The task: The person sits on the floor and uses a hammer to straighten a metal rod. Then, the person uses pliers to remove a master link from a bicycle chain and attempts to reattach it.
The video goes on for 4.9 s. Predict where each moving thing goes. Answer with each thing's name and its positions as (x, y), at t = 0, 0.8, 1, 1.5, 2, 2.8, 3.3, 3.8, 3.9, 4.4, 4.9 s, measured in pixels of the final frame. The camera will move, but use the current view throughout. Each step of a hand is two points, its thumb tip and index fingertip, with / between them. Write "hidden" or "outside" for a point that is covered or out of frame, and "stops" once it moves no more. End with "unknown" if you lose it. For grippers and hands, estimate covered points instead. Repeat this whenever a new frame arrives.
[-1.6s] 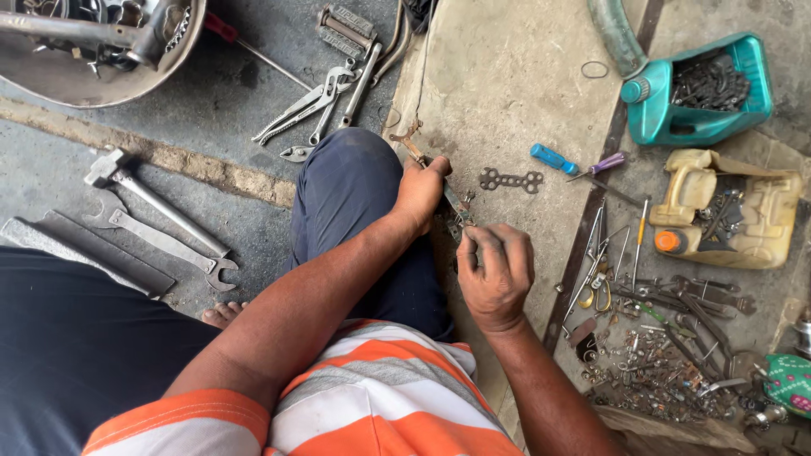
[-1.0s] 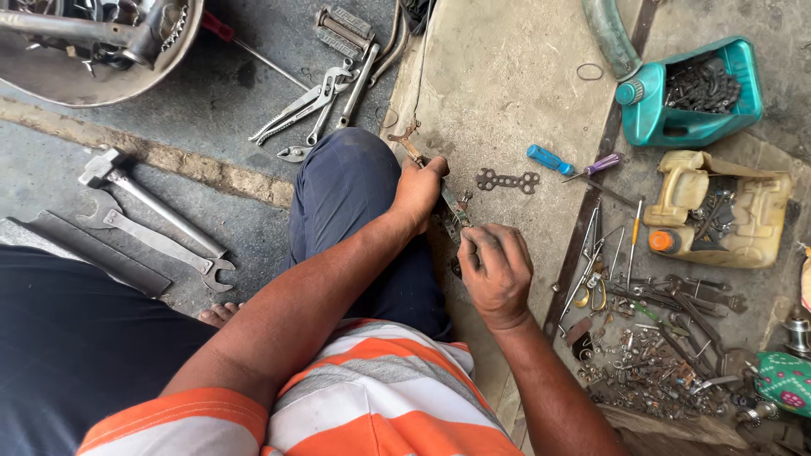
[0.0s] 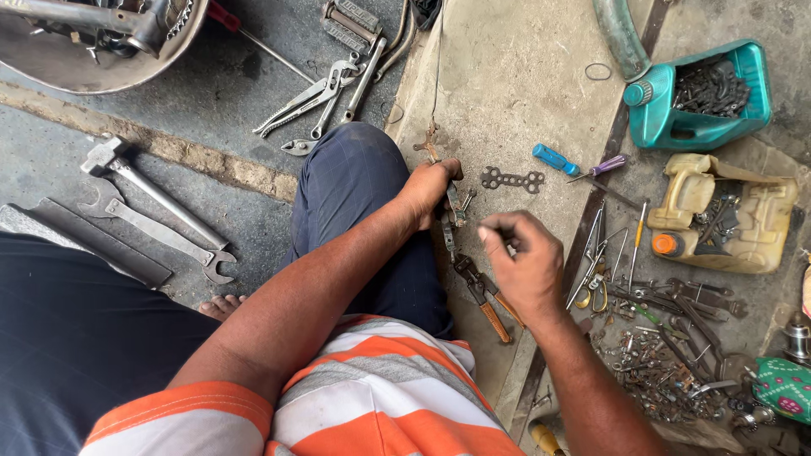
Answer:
left hand: (459, 172)/(459, 177) (447, 158)/(436, 150) (448, 161)/(438, 152) (445, 154)/(425, 143) (446, 152)/(462, 162) (447, 155)/(461, 164) (447, 155)/(461, 163) (447, 157)/(460, 164) (448, 158)/(460, 165) (439, 153)/(459, 158) (440, 153)/(447, 161)
right hand: (481, 233)/(485, 225) (468, 240)/(475, 240) (479, 231)/(485, 233) (464, 236)/(467, 234) (483, 243)/(486, 238) (466, 256)/(467, 241) (458, 265)/(451, 256) (461, 259)/(455, 250) (461, 253)/(457, 246) (467, 241)/(466, 235) (462, 239)/(464, 232)

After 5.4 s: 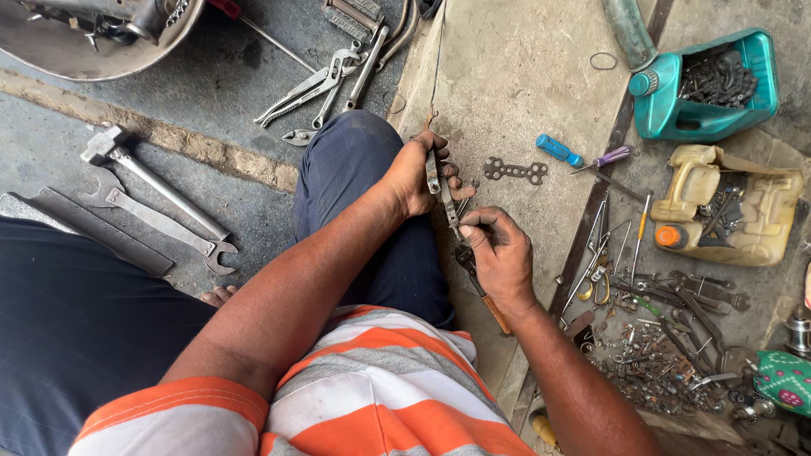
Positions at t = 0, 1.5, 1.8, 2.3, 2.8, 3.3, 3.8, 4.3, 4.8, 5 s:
rusty bicycle brake caliper with cable: (440, 176) (484, 152) (464, 174) (451, 183) (445, 187) (443, 192) (446, 192) (442, 192) stops
left hand: (443, 143)/(450, 152) (484, 139)/(489, 137) (472, 141)/(473, 147) (460, 151)/(458, 152) (454, 157)/(439, 162) (453, 162)/(441, 171) (447, 163)/(450, 171) (445, 159)/(446, 164) (439, 155)/(446, 160) (443, 157)/(435, 166)
right hand: (464, 229)/(467, 225) (534, 251)/(533, 242) (505, 245)/(503, 233) (463, 229)/(461, 215) (459, 236)/(455, 225) (456, 240)/(453, 229) (467, 247)/(468, 239) (460, 242)/(463, 231) (456, 237)/(457, 227) (449, 249)/(448, 235)

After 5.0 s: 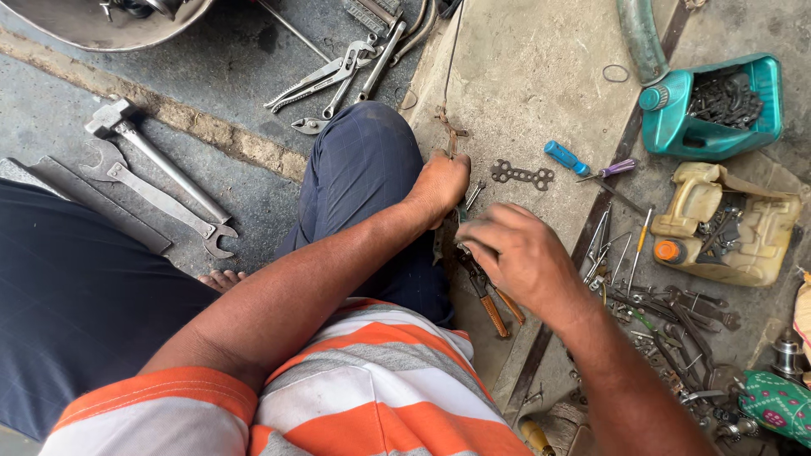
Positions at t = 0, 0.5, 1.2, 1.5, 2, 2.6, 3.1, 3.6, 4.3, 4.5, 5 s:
rusty bicycle brake caliper with cable: (455, 187) (457, 191) (454, 190) (457, 190) (455, 188) (455, 190) (448, 188) (445, 186) (458, 167) (464, 178) (465, 191)
left hand: (460, 156)/(451, 164) (462, 172)/(462, 171) (461, 161)/(458, 165) (464, 161)/(462, 165) (464, 163)/(467, 168) (472, 171)/(468, 164) (456, 157)/(455, 155) (450, 158)/(450, 149) (466, 141)/(439, 147) (493, 154)/(451, 164) (510, 183)/(442, 168)
right hand: (466, 247)/(466, 233) (472, 232)/(476, 221) (463, 226)/(465, 215) (464, 233)/(466, 222) (463, 229)/(463, 218) (465, 243)/(466, 235) (467, 235)/(472, 232) (473, 235)/(479, 233) (506, 239)/(512, 235) (530, 221)/(537, 213) (497, 249)/(491, 238)

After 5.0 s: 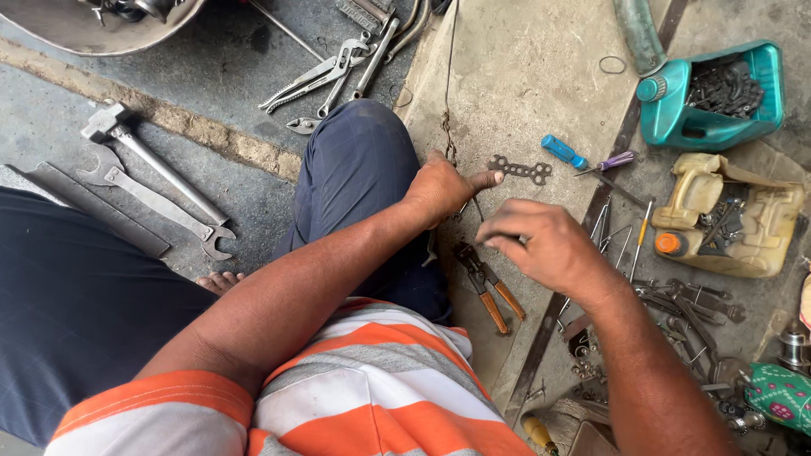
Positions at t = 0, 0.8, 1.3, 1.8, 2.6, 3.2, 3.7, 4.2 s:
rusty bicycle brake caliper with cable: (459, 187) (463, 186) (460, 185) (459, 189) (453, 182) (462, 174) (489, 168) (478, 181)
left hand: (504, 179)/(436, 165) (478, 161)/(454, 177) (474, 166)/(456, 196) (469, 171)/(456, 195) (465, 159)/(464, 181) (470, 146)/(475, 160) (501, 146)/(495, 151) (491, 174)/(491, 163)
right hand: (492, 245)/(485, 234) (497, 252)/(494, 243) (497, 245)/(494, 236) (489, 262)/(489, 250) (451, 271)/(449, 264) (535, 267)/(529, 257) (500, 261)/(502, 253) (484, 262)/(484, 254)

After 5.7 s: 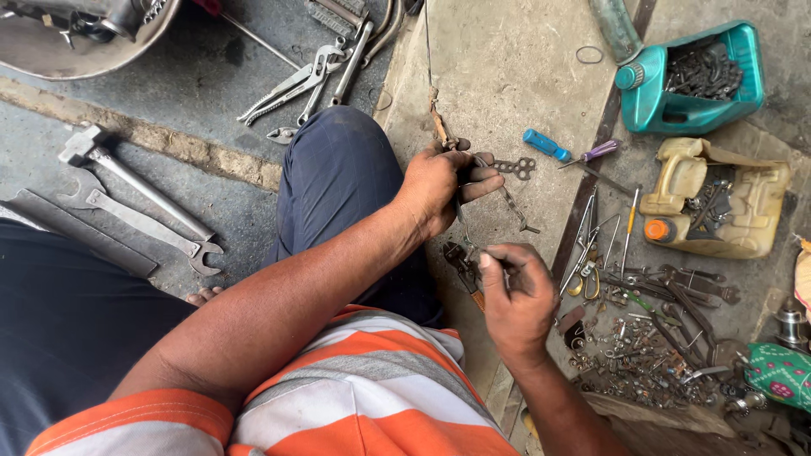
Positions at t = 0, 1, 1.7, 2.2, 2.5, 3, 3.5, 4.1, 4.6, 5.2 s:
rusty bicycle brake caliper with cable: (465, 171) (465, 164) (468, 186) (465, 187) (462, 189) (458, 198) (458, 199) (462, 193) (461, 187) (459, 186)
left hand: (465, 153)/(468, 145) (473, 153)/(476, 132) (487, 165)/(472, 176) (476, 172)/(462, 173) (475, 171)/(460, 172) (469, 188)/(450, 184) (461, 197)/(451, 197) (476, 173)/(465, 184) (475, 162)/(467, 177) (471, 158)/(465, 171)
right hand: (485, 258)/(491, 249) (492, 258)/(496, 251) (446, 271)/(443, 259) (452, 275)/(447, 263) (454, 272)/(450, 260) (466, 297)/(448, 277) (476, 289)/(458, 277) (455, 254)/(453, 245) (447, 259)/(448, 251) (459, 263)/(456, 253)

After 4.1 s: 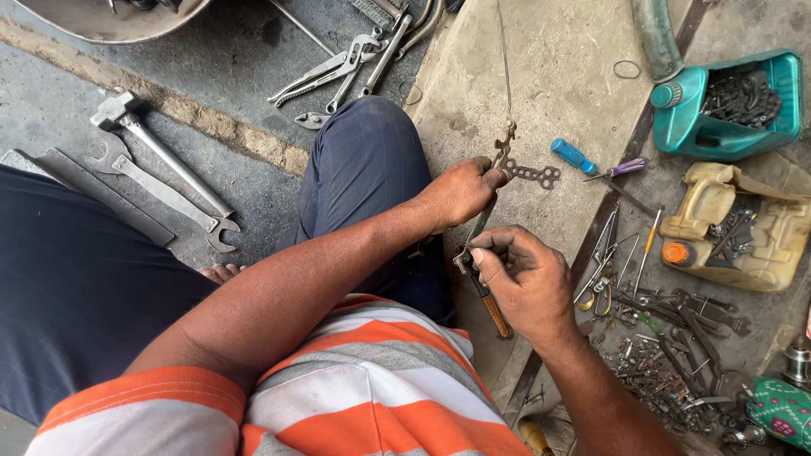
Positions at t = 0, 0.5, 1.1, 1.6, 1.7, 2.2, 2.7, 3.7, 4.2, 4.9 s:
rusty bicycle brake caliper with cable: (490, 193) (491, 187) (489, 185) (483, 195) (476, 195) (472, 199) (475, 186) (476, 187) (478, 185) (482, 179)
left hand: (505, 175)/(491, 185) (506, 163)/(495, 178) (502, 159)/(492, 171) (482, 185)/(465, 182) (475, 188)/(462, 186) (467, 192)/(458, 191) (480, 172)/(486, 189) (474, 159)/(473, 185) (473, 157)/(474, 181) (485, 151)/(486, 178)
right hand: (480, 253)/(478, 244) (473, 257)/(475, 249) (484, 262)/(482, 252) (475, 267)/(470, 257) (472, 268)/(467, 257) (477, 303)/(472, 290) (545, 245)/(557, 233) (537, 245)/(545, 240) (543, 240)/(554, 240) (484, 255)/(492, 251)

